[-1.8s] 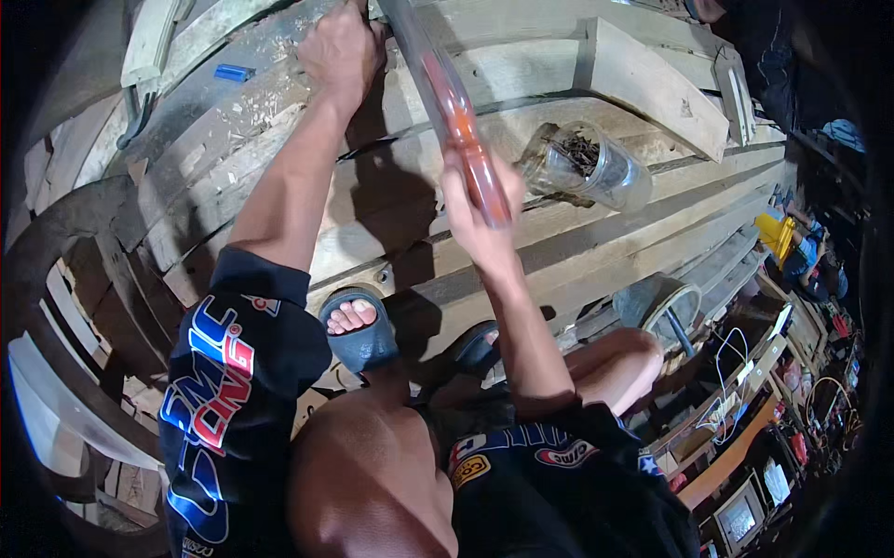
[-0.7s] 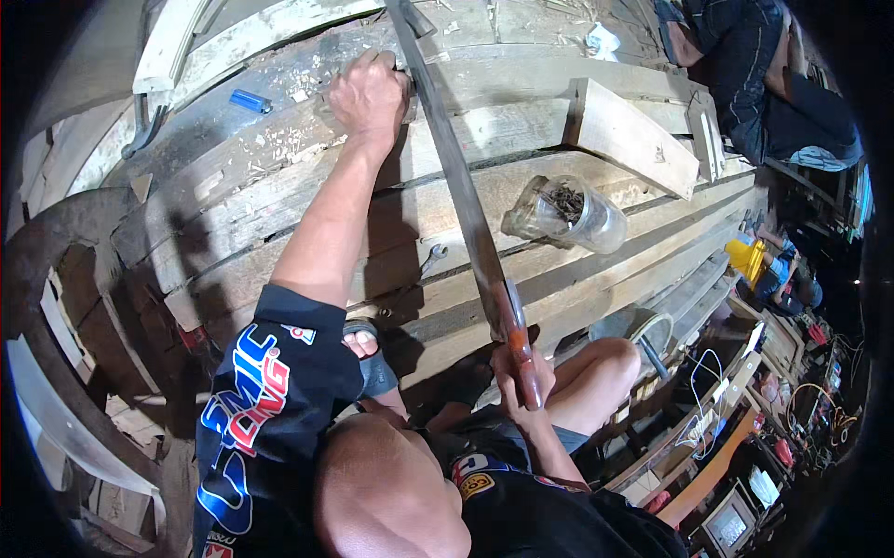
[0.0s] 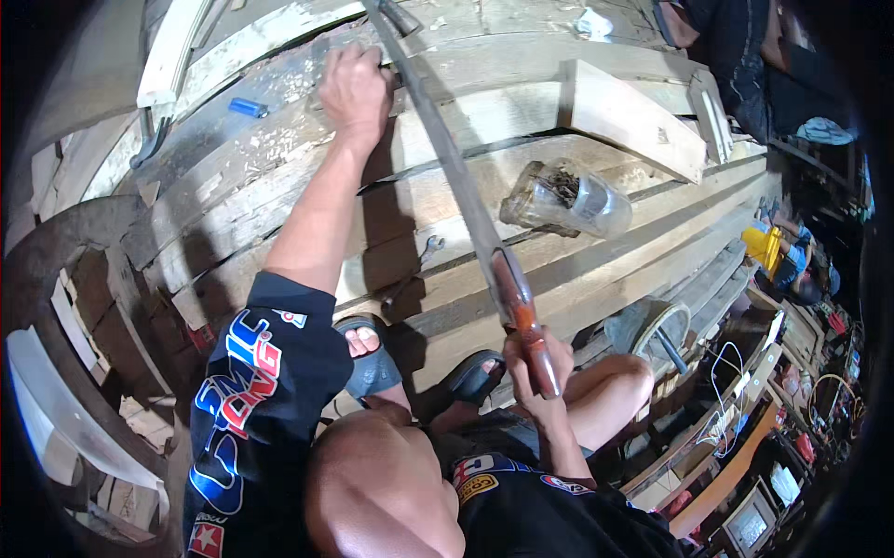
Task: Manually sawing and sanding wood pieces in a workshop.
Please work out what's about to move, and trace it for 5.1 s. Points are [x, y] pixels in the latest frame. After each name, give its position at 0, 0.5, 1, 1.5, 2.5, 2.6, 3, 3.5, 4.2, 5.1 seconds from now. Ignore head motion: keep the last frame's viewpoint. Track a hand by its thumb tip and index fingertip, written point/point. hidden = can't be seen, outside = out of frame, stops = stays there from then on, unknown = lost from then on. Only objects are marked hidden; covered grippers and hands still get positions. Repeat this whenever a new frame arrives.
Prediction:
hand saw with red-brown handle: [462, 188] [464, 188] [468, 185] [464, 174] [527, 175] [507, 136] [421, 59] [411, 50] [438, 49] [439, 47]
small dark wood piece: [391, 75] [400, 71] [401, 71] [397, 69] [400, 59] [389, 52] [398, 69] [393, 71] hidden hidden
right hand: [509, 349]/[510, 342] [499, 348]/[506, 345] [507, 319]/[516, 322] [501, 317]/[514, 321] [534, 375]/[532, 357] [506, 309]/[510, 296] [456, 176]/[460, 173] [454, 168]/[459, 168] [514, 142]/[512, 139] [511, 152]/[511, 164]

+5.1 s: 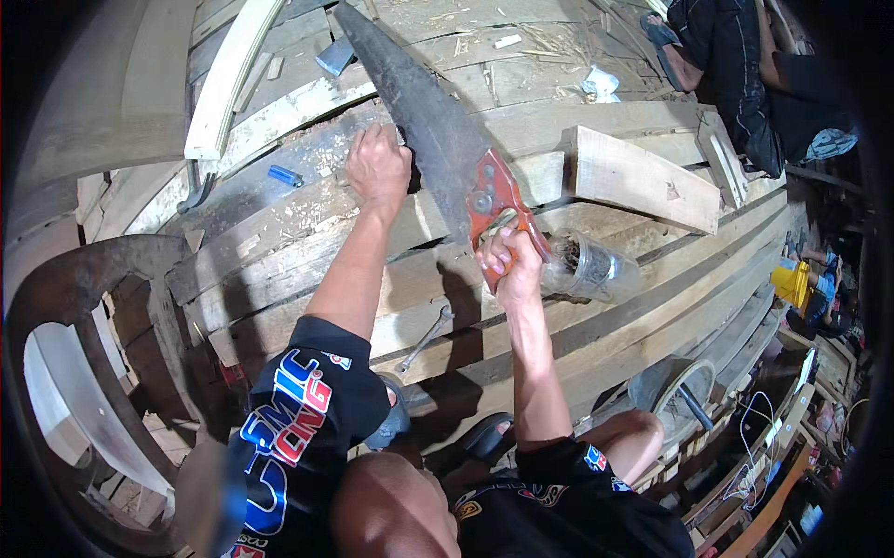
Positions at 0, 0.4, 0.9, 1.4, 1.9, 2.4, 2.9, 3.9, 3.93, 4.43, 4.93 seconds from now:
hand saw with red-brown handle: [437, 133] [438, 131] [454, 132] [445, 135] [441, 135] [424, 171] [430, 175] [453, 196] [456, 191] [467, 206] [495, 159]
small dark wood piece: hidden hidden [407, 137] [403, 137] [403, 136] [402, 154] [406, 155] [395, 138] [400, 133] [401, 177] [370, 205]
left hand: [391, 147]/[390, 144] [393, 148]/[394, 142] [397, 148]/[399, 122] [397, 146]/[397, 120] [398, 144]/[397, 126] [397, 154]/[392, 145] [401, 151]/[395, 143] [398, 136]/[387, 127] [397, 137]/[386, 129] [397, 174]/[397, 157] [363, 188]/[367, 209]
right hand: [507, 229]/[508, 240] [521, 214]/[522, 224] [525, 228]/[527, 229] [514, 237]/[515, 238] [503, 246]/[507, 252] [456, 292]/[461, 289] [458, 303]/[462, 297] [468, 303]/[475, 295] [467, 305]/[473, 298] [491, 317]/[490, 316] [500, 354]/[505, 348]

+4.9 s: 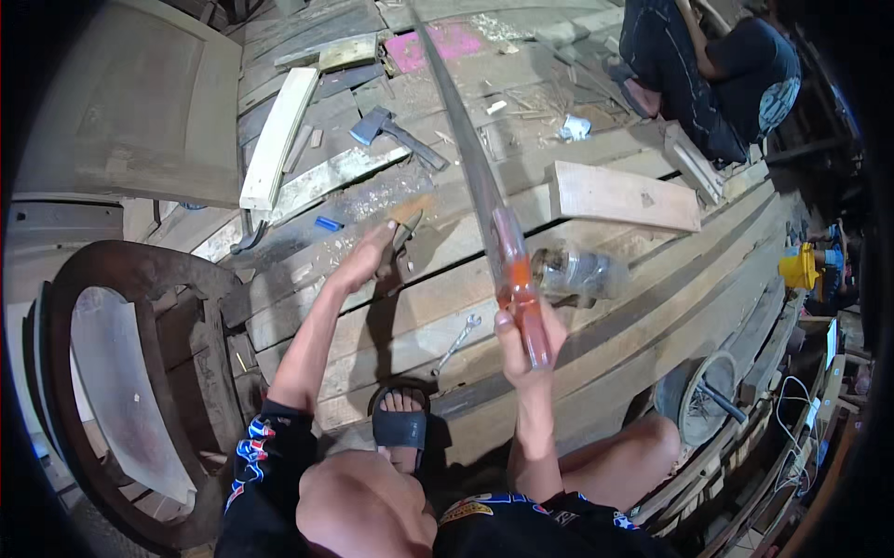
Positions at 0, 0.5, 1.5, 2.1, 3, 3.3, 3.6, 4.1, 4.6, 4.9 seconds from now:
hand saw with red-brown handle: [479, 174] [521, 240] [400, 223] [386, 232] [394, 243] [390, 260] [386, 247] [395, 237] [398, 232] [399, 242]
small dark wood piece: [400, 237] [396, 260] [372, 212] [376, 212] [386, 217] [379, 216] [382, 221] stops
left hand: [394, 223]/[397, 241] [387, 241]/[409, 252] [370, 236]/[377, 209] [378, 229]/[374, 209] [376, 200]/[374, 209] stops
right hand: [504, 314]/[508, 312] [524, 343]/[526, 343] [433, 311]/[441, 311] [416, 310]/[420, 311] [422, 335]/[430, 327] [419, 350]/[424, 347] [405, 335]/[409, 330] [423, 324]/[428, 321] [428, 315]/[429, 311] [425, 329]/[428, 326]

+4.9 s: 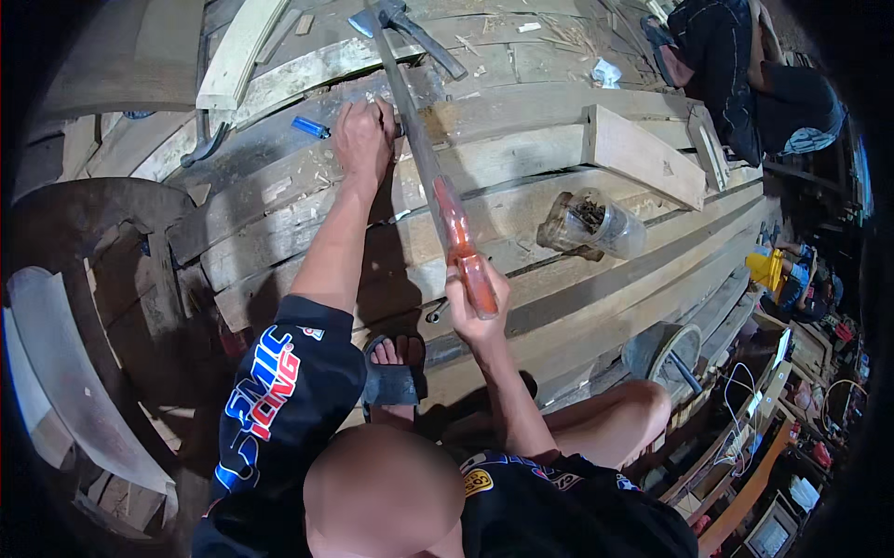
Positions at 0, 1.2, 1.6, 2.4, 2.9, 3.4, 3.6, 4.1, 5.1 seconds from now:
hand saw with red-brown handle: [426, 160] [423, 159] [430, 159] [429, 196] [440, 208] [422, 154] [447, 199] [432, 143] [446, 184]
left hand: [384, 102]/[379, 119] [393, 107]/[385, 122] [382, 99]/[378, 116] [375, 96]/[367, 112] [373, 95]/[360, 112] [377, 96]/[370, 111] [372, 96]/[361, 114] [382, 98]/[378, 120] [387, 96]/[383, 116]
right hand: [449, 274]/[454, 271] [429, 267]/[435, 255] [433, 253]/[441, 254] [436, 286]/[440, 282] [453, 305]/[455, 310] [434, 238]/[436, 232] [450, 281]/[449, 276] [432, 209]/[436, 207] [455, 253]/[455, 246]

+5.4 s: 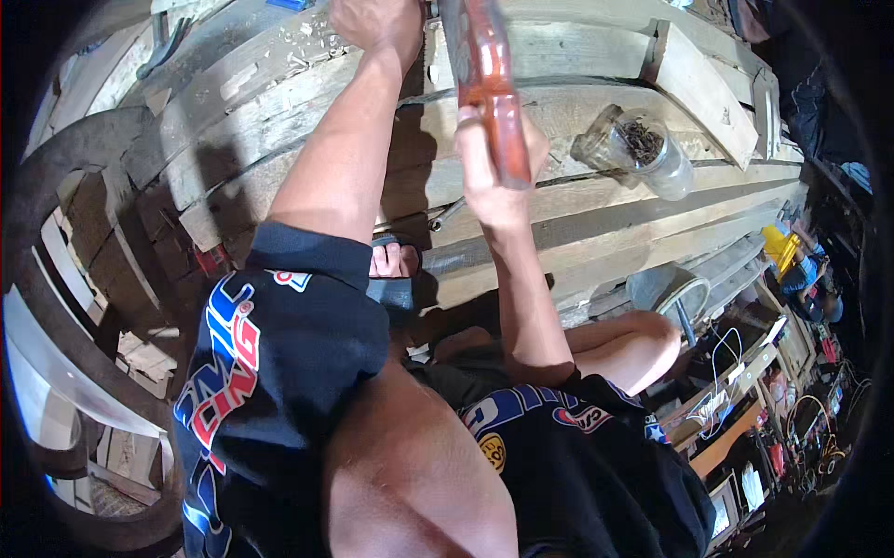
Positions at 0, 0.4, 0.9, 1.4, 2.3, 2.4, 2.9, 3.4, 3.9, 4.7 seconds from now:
hand saw with red-brown handle: [476, 35] [497, 3] [517, 49] [401, 25] [416, 67] [413, 67] [431, 85] [451, 114] [442, 125] [435, 84]
small dark wood piece: [429, 10] [442, 64] [414, 29] outside [373, 4] [377, 5] outside [374, 0] [370, 6] [384, 4]
left hand: outside [423, 30]/[415, 14] [389, 27]/[381, 19] outside outside/[344, 0] outside/[351, 3] outside outside outside outside
right hand: [463, 126]/[470, 120] [492, 107]/[496, 96] [514, 195]/[513, 175] [437, 157]/[444, 164] [437, 221]/[439, 215] [434, 231]/[437, 223] [449, 243]/[452, 238] [482, 262]/[494, 250] [473, 279]/[477, 275] [447, 208]/[448, 201]

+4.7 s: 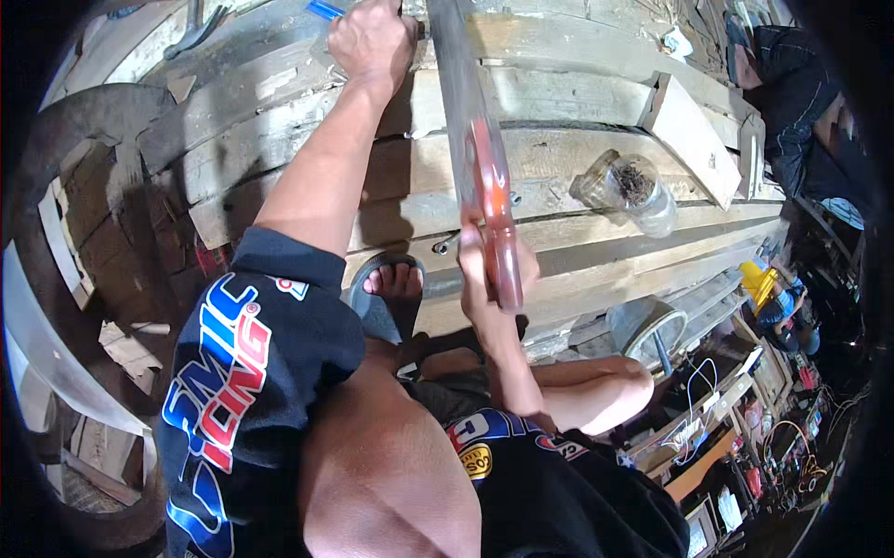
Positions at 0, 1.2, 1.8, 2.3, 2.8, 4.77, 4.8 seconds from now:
hand saw with red-brown handle: [468, 114] [471, 134] [467, 97] [457, 93] [479, 113] [540, 122] [542, 122]
small dark wood piece: [420, 28] [428, 20] [419, 24] [427, 24] [436, 24] [509, 106] [511, 114]
left hand: [404, 17]/[395, 16] [408, 7]/[400, 2] [406, 12]/[403, 6] [395, 2]/outside [409, 15]/[412, 4] [500, 78]/[514, 102] [503, 85]/[515, 108]
right hand: [466, 229]/[467, 222] [469, 256]/[471, 249] [464, 225]/[470, 212] [448, 232]/[458, 223] [459, 229]/[466, 207] [497, 267]/[500, 251] [497, 270]/[501, 251]

